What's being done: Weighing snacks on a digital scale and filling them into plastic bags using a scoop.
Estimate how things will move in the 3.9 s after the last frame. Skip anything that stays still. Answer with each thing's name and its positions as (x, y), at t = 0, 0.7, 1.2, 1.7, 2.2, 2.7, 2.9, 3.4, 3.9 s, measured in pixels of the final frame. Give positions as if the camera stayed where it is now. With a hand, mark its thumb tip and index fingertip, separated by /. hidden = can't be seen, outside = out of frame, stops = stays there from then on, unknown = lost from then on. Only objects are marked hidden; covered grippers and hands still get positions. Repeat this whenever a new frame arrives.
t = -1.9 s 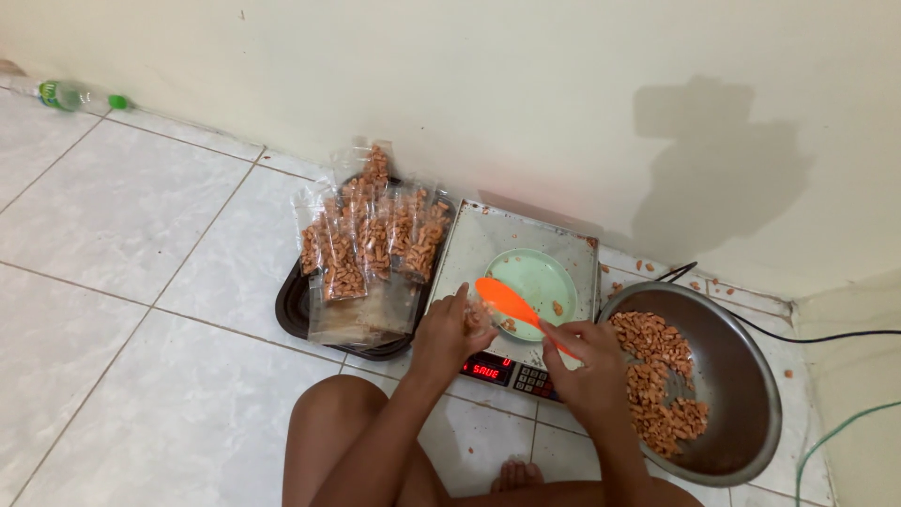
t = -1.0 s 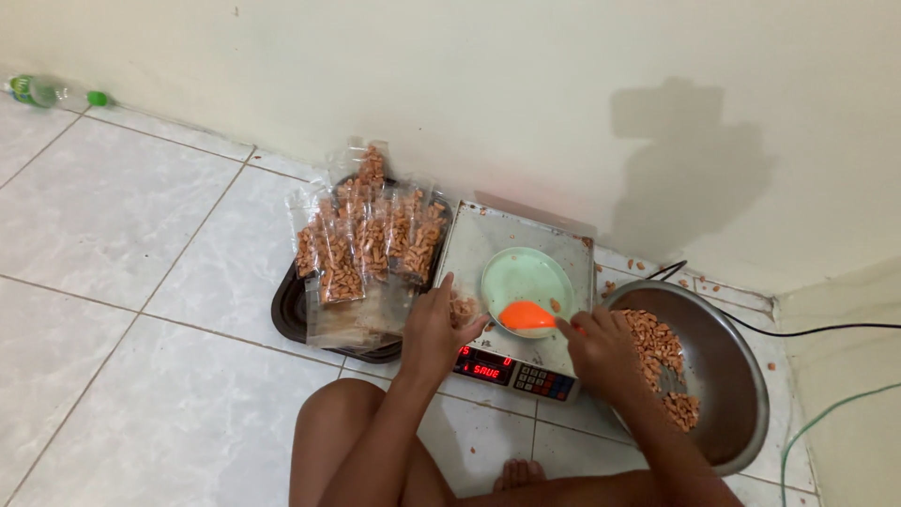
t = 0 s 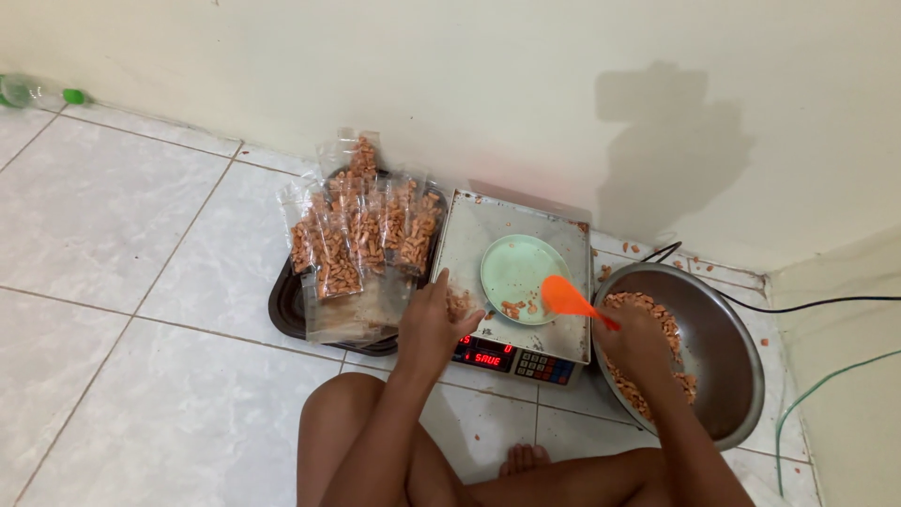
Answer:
orange plastic scoop: (566, 299) (531, 291) (523, 271) (510, 288) (516, 281) (528, 277) (508, 286) (514, 274) (532, 287)
clear plastic bag of snacks: (458, 304) (471, 317) (474, 300) (457, 297) (463, 313) (462, 305) stops
left hand: (482, 315)/(444, 274) (492, 327)/(459, 285) (489, 315)/(458, 273) (478, 301)/(442, 263) (481, 318)/(452, 278) (485, 313)/(451, 272) stops
right hand: (594, 322)/(595, 310) (569, 321)/(566, 308) (563, 312)/(562, 290) (542, 311)/(539, 301) (555, 315)/(554, 300) (553, 308)/(546, 289) (542, 310)/(537, 295) (553, 311)/(551, 292) (560, 318)/(559, 302)

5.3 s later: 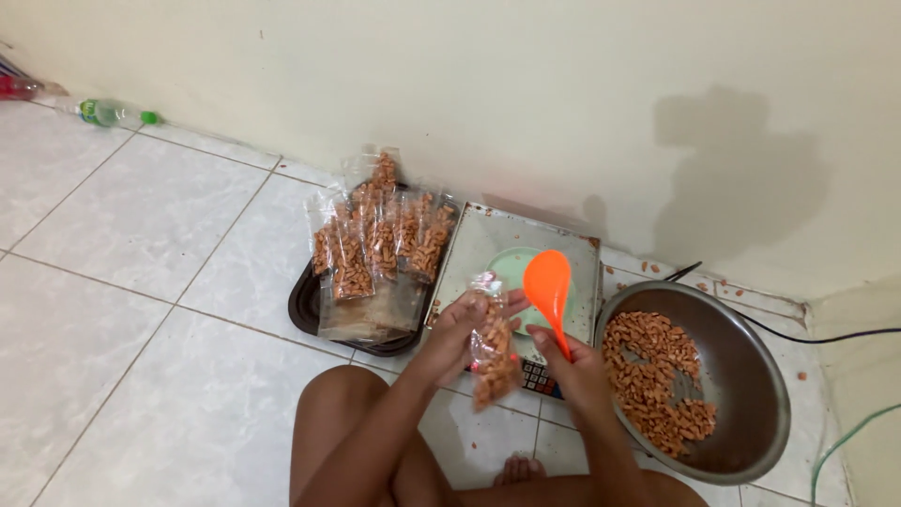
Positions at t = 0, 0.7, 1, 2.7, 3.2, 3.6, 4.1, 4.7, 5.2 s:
orange plastic scoop: (549, 287) (670, 328) (625, 341) hidden (777, 431) (780, 433) (637, 386) (488, 318) (465, 329)
clear plastic bag of snacks: (493, 352) (572, 332) (539, 336) (319, 266) (314, 284) stops
left hand: (484, 303)/(507, 294) (572, 401)/(545, 337) (555, 382)/(511, 320) (309, 257)/(295, 247) (405, 248)/(406, 231) (437, 307)/(444, 307) (429, 306)/(444, 302) (415, 323)/(418, 302) (411, 323)/(413, 309)
right hand: (540, 338)/(531, 335) (598, 360)/(592, 351) (569, 367)/(563, 358) (509, 459)/(506, 463) (751, 483)/(734, 469) (754, 482)/(742, 476) (656, 454)/(670, 418) (513, 342)/(511, 334) (494, 342)/(492, 336)

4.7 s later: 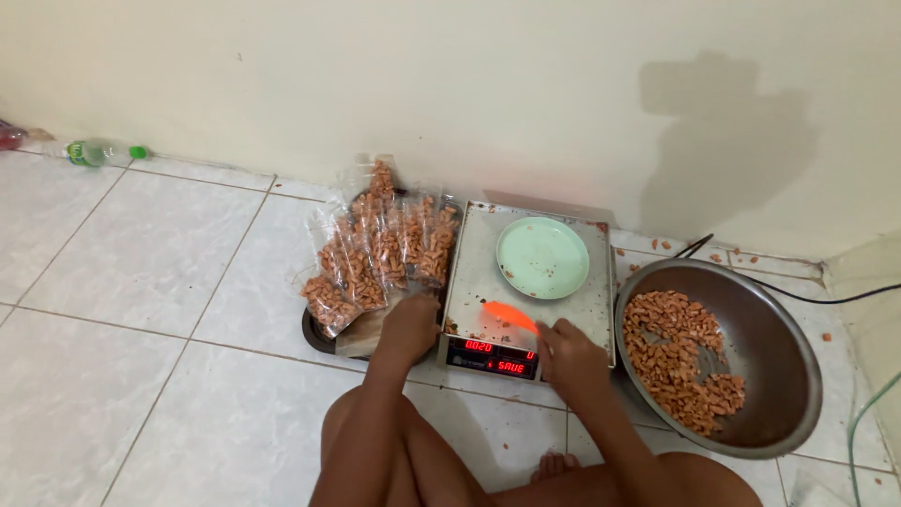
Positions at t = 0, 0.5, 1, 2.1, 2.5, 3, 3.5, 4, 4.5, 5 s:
orange plastic scoop: (512, 317) (490, 331) (517, 307) (474, 318) (472, 317) (473, 318) (475, 319) (490, 316) (642, 335) (748, 327)
left hand: (437, 330)/(438, 309) (434, 331)/(433, 316) (433, 333)/(436, 314) (451, 329)/(448, 327) (445, 325)/(445, 318) (444, 320)/(443, 319) (449, 327)/(450, 327) (455, 313)/(450, 315) (444, 316)/(440, 311) (488, 305)/(481, 297)
right hand: (542, 338)/(538, 330) (522, 341)/(519, 334) (552, 322)/(552, 322) (506, 332)/(505, 347) (507, 326)/(506, 338) (509, 332)/(505, 339) (507, 333)/(508, 346) (526, 334)/(517, 339) (648, 362)/(638, 373) (761, 382)/(751, 374)

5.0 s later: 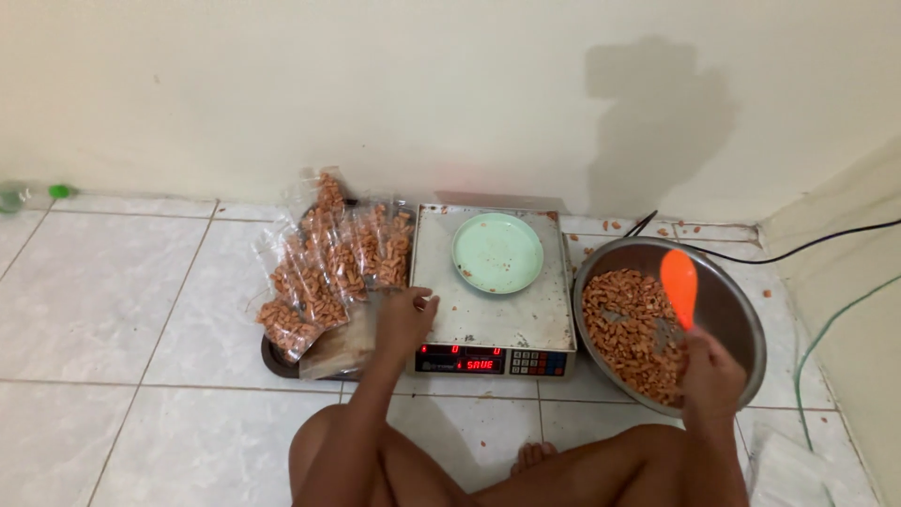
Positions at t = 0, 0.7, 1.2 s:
orange plastic scoop: (680, 287) (771, 323) (838, 331)
small mint green plate: (497, 252) (525, 230) (651, 321)
left hand: (435, 302)/(428, 295) (498, 251)/(478, 236) (635, 326)/(648, 315)
right hand: (696, 338)/(687, 331) (761, 363)/(744, 347) (795, 380)/(801, 371)

